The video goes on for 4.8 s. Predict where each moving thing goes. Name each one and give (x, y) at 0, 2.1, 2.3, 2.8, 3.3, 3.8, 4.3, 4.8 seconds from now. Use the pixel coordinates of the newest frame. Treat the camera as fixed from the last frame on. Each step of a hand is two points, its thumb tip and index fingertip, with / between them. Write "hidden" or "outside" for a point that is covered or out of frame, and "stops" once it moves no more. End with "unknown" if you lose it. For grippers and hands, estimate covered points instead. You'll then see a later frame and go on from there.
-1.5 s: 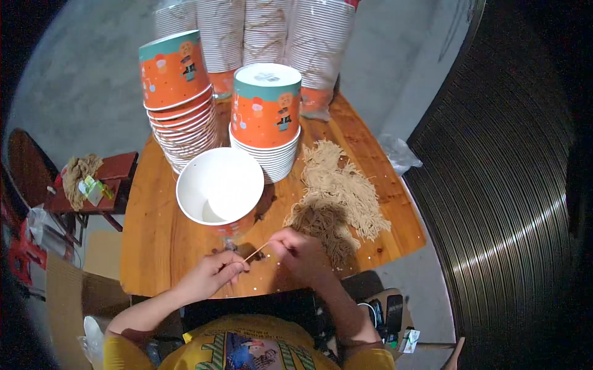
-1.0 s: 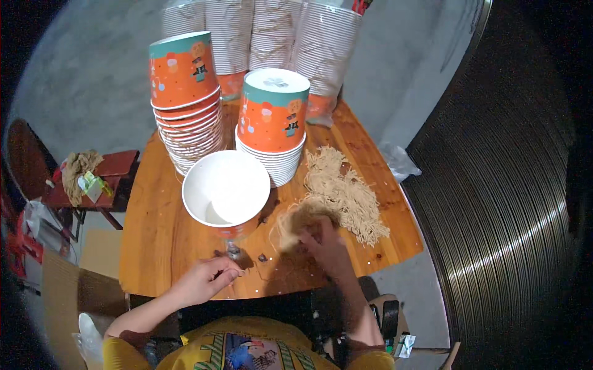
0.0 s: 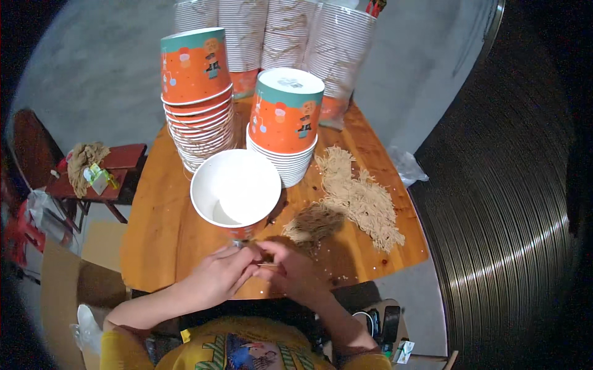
orange paper bucket with white interior: (235, 191) (248, 189) (245, 194) stops
single strand of twine: (264, 265) (267, 212) (268, 213) (274, 211) (278, 215) (284, 212) (290, 209) (297, 218)
left hand: (255, 269)/(254, 263) (262, 206)/(265, 204) (261, 193)/(259, 196) (273, 198)/(276, 203) (271, 199)/(278, 195) (283, 214)/(286, 213) (288, 222)/(286, 223) (296, 215)/(292, 216)
right hand: (256, 272)/(255, 252) (268, 216)/(274, 218) (269, 223)/(274, 224) (279, 212)/(282, 213) (281, 212)/(287, 212) (273, 214)/(273, 210) (294, 197)/(295, 195) (298, 217)/(303, 217)

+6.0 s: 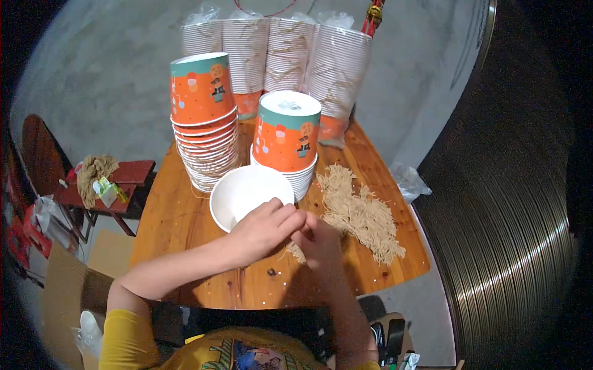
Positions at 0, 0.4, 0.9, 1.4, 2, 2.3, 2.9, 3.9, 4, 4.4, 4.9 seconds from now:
orange paper bucket with white interior: (252, 204) (254, 208) (255, 207) (255, 207) (254, 209) (256, 209) (259, 209) stops
left hand: (288, 230)/(297, 217) (282, 222)/(290, 203) (282, 230)/(279, 226) (280, 235)/(280, 229) (284, 228)/(279, 223) (284, 230)/(282, 219) (286, 229)/(285, 208) (285, 231)/(284, 212) (284, 230)/(283, 212) (286, 230)/(280, 213) (285, 234)/(283, 219)

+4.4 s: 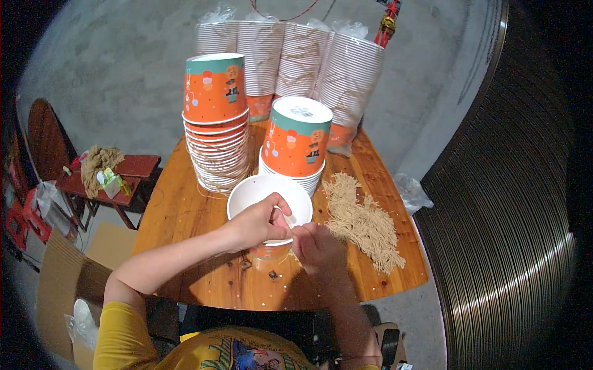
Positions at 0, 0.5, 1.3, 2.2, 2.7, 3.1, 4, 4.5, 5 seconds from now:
single strand of twine: (290, 232) (291, 240) (290, 247) (288, 242) (292, 233) (290, 235) (294, 237) stops
left hand: (290, 233)/(285, 216) (289, 237)/(288, 222) (286, 236)/(288, 227) (286, 236)/(285, 224) (285, 234)/(284, 221) (287, 233)/(285, 221) (286, 240)/(290, 226) (285, 239)/(287, 234) (285, 234)/(282, 230)
right hand: (297, 237)/(298, 232) (297, 235)/(296, 233) (294, 236)/(294, 237) (293, 233)/(294, 236) (293, 232)/(295, 231) (299, 228)/(296, 233) (299, 230)/(299, 236) (303, 232)/(304, 236) (307, 236)/(307, 241)

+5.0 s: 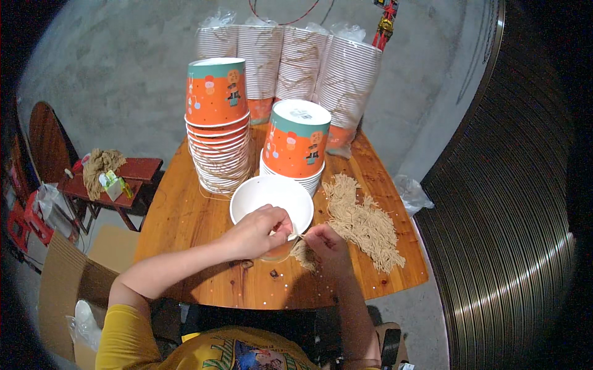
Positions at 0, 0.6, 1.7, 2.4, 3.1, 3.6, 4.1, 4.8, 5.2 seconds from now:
orange paper bucket with white interior: (271, 214) (273, 217) (265, 221) (264, 230) (246, 221) (246, 221) (246, 221) (248, 213) (248, 213)
single strand of twine: (298, 235) (293, 232) (276, 230) (301, 212) (286, 221) (285, 242) (297, 235) (282, 231) (280, 229)
left hand: (286, 233)/(283, 230) (279, 255)/(271, 248) (273, 262)/(272, 254) (209, 234)/(219, 228) (286, 228)/(292, 223) (274, 222)/(267, 220) (278, 239)/(266, 231) (257, 247)/(272, 230) (255, 246)/(269, 230)
right hand: (307, 236)/(307, 240) (299, 218)/(296, 216) (275, 214)/(272, 213) (379, 208)/(379, 191) (291, 220)/(296, 216) (299, 220)/(294, 212) (310, 217)/(310, 217) (284, 239)/(290, 238) (282, 237)/(288, 236)

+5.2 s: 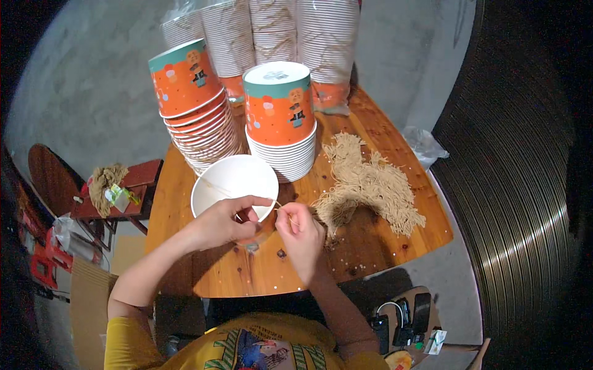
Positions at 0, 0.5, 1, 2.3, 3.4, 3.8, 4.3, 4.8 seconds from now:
single strand of twine: (277, 204) (275, 201) (272, 200) (222, 184) (234, 183) (287, 206) (283, 205) (281, 205)
left hand: (252, 228)/(267, 208) (267, 211)/(270, 210) (262, 190)/(268, 191) (289, 200)/(297, 195) (289, 209)/(288, 206) (277, 215)/(283, 199) (279, 213)/(286, 188) (277, 212)/(287, 190)
right hand: (281, 213)/(287, 210) (277, 212)/(282, 210) (281, 207)/(282, 200) (275, 196)/(272, 190) (286, 219)/(289, 216) (295, 208)/(296, 206) (286, 209)/(293, 206) (286, 210)/(290, 207)

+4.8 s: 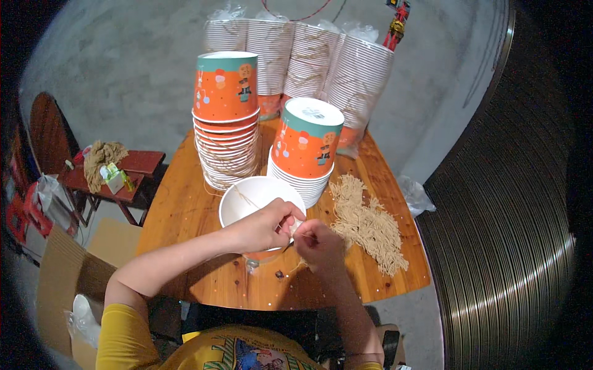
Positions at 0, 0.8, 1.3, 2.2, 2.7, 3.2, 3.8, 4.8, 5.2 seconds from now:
left hand: (288, 236)/(301, 219) (288, 231)/(286, 227) (288, 233)/(292, 222) (292, 237)/(295, 221) (290, 231)/(295, 218) (290, 232)/(298, 219) (285, 231)/(286, 220) (289, 234)/(286, 230) (289, 233)/(286, 230)
right hand: (295, 236)/(300, 235) (295, 237)/(301, 235) (299, 234)/(302, 236) (299, 236)/(302, 230) (304, 237)/(307, 237) (308, 236)/(310, 235) (305, 236)/(308, 236) stops

